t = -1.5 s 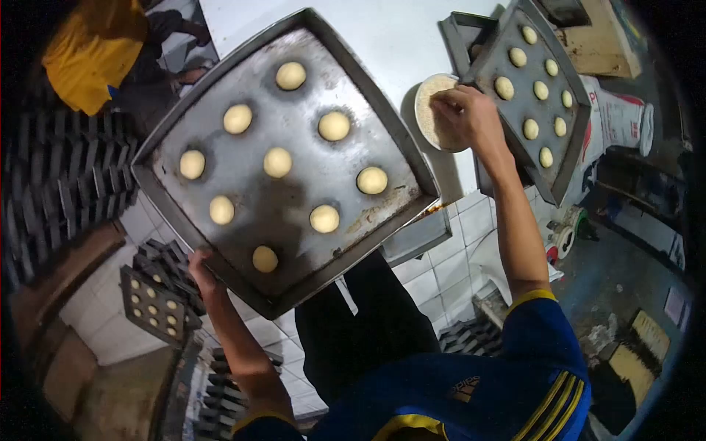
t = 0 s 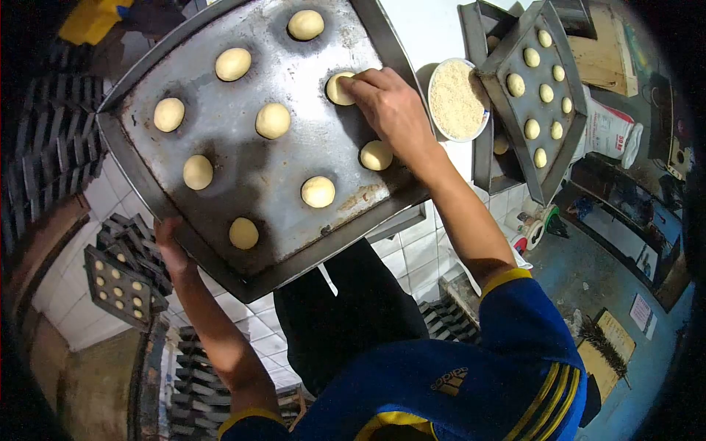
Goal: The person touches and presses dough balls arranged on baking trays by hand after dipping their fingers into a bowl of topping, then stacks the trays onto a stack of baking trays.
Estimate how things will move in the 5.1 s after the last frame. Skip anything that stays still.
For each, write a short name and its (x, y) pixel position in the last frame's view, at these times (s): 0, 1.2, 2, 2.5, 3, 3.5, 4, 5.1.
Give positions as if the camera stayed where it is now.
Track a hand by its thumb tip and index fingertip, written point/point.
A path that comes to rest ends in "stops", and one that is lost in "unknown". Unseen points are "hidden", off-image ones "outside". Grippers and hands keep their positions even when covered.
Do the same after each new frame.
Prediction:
right hand: (357, 98)/(348, 82) (465, 100)/(468, 89) (294, 121)/(291, 112) (287, 143)/(265, 123) (269, 160)/(254, 112) (451, 102)/(458, 96) (460, 83)/(454, 81) (301, 26)/outside

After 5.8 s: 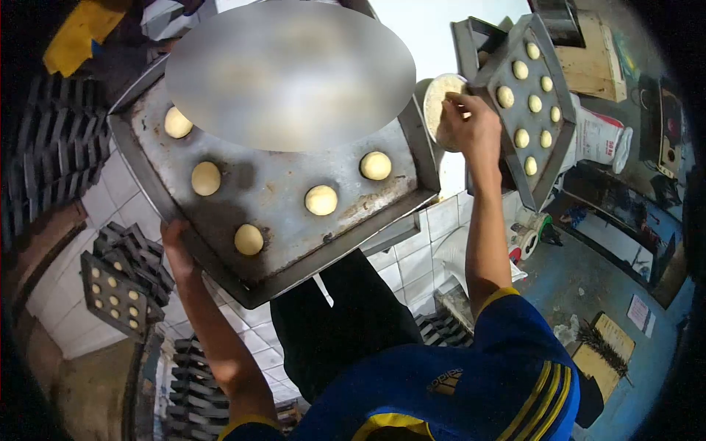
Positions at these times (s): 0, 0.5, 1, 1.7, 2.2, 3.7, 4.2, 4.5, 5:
metal baking tray with nine dough balls: (281, 130) (279, 130) (279, 133) (276, 132) (282, 130) (248, 153) (258, 148) (267, 138) (277, 134)
left hand: (179, 222)/(181, 214) (179, 222)/(179, 211) (182, 222)/(182, 213) (184, 221)/(183, 208) (182, 221)/(182, 213) (160, 212)/(160, 187) (159, 211)/(163, 185) (166, 210)/(165, 189) (165, 211)/(164, 194)
right hand: (448, 104)/(452, 98) (426, 85)/(421, 82) (244, 73)/(241, 65) (219, 120)/(224, 67) (453, 116)/(456, 109) (184, 123)/(171, 119) (167, 169)/(153, 128) (237, 81)/(231, 46) (444, 127)/(450, 120)

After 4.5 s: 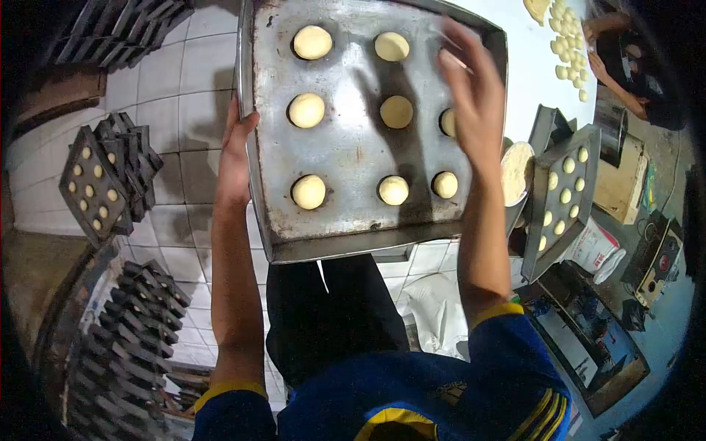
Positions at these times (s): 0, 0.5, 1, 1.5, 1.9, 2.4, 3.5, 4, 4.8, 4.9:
metal baking tray with nine dough balls: (394, 112) (395, 114) (395, 116) (385, 118) (388, 118) (392, 111) (385, 128) (376, 137) (398, 120) (397, 118)
left hand: (253, 115)/(250, 96) (251, 114)/(244, 101) (242, 117)/(261, 103) (240, 116)/(254, 94) (245, 119)/(260, 96) (234, 125)/(248, 122) (251, 152)/(247, 122) (250, 152)/(247, 122) (257, 153)/(257, 132) (254, 149)/(255, 130)
right hand: (447, 58)/(450, 29) (512, 182)/(515, 179) (402, 160)/(398, 152) (317, 138)/(300, 119) (290, 154)/(285, 108) (521, 192)/(524, 187) (324, 216)/(313, 205) (322, 223)/(306, 196) (517, 183)/(521, 174) (514, 176)/(518, 169)

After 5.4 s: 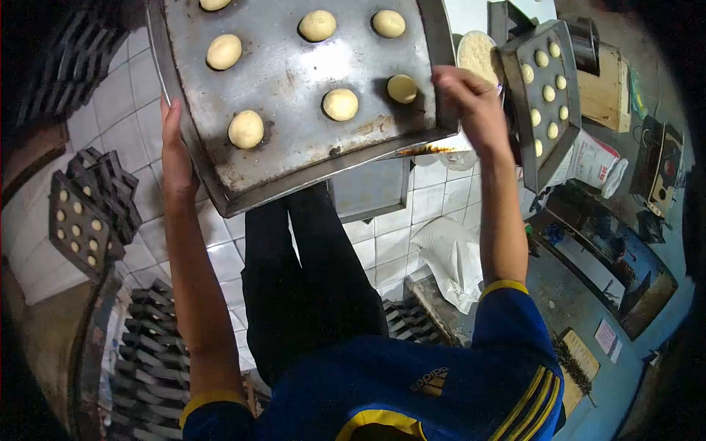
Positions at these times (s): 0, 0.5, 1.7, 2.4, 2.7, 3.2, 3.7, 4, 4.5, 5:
metal baking tray with nine dough balls: (317, 30) (314, 32) (316, 29) (314, 28) (311, 28) (311, 29) (310, 28) (312, 28) (307, 32) (161, 161)
left hand: (175, 98)/(188, 88) (173, 97)/(189, 86) (175, 98)/(186, 88) (171, 101)/(184, 89) (169, 103)/(187, 92) (168, 103)/(184, 92) (172, 104)/(186, 93) (172, 100)/(184, 91) (189, 121)/(196, 120) (158, 296)/(157, 278)
right hand: (443, 79)/(433, 73) (361, 114)/(334, 97) (479, 75)/(482, 73) (490, 83)/(484, 79) (423, 97)/(425, 88) (416, 97)/(419, 88) (375, 111)/(418, 76) (416, 89)/(444, 71) (514, 113)/(508, 88) (556, 89)/(522, 49)

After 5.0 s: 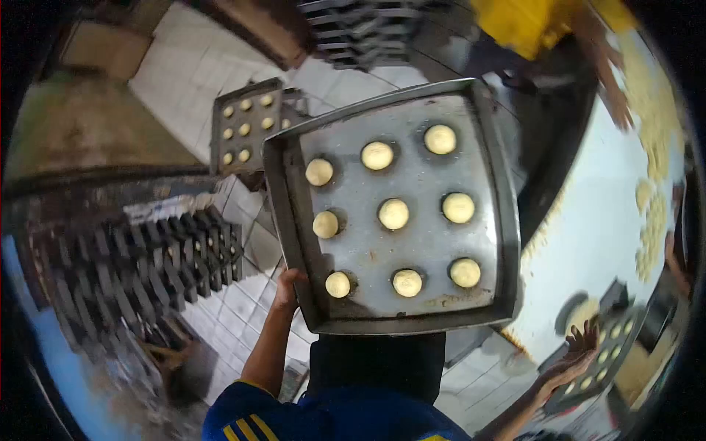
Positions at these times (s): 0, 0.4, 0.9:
metal baking tray with nine dough balls: (394, 213) (243, 152) (238, 125)
left hand: (298, 271)/(305, 259) (223, 216)/(225, 215) (223, 170)/(226, 166)
right hand: (594, 353)/(597, 326) (380, 165)/(387, 162) (274, 152)/(296, 161)

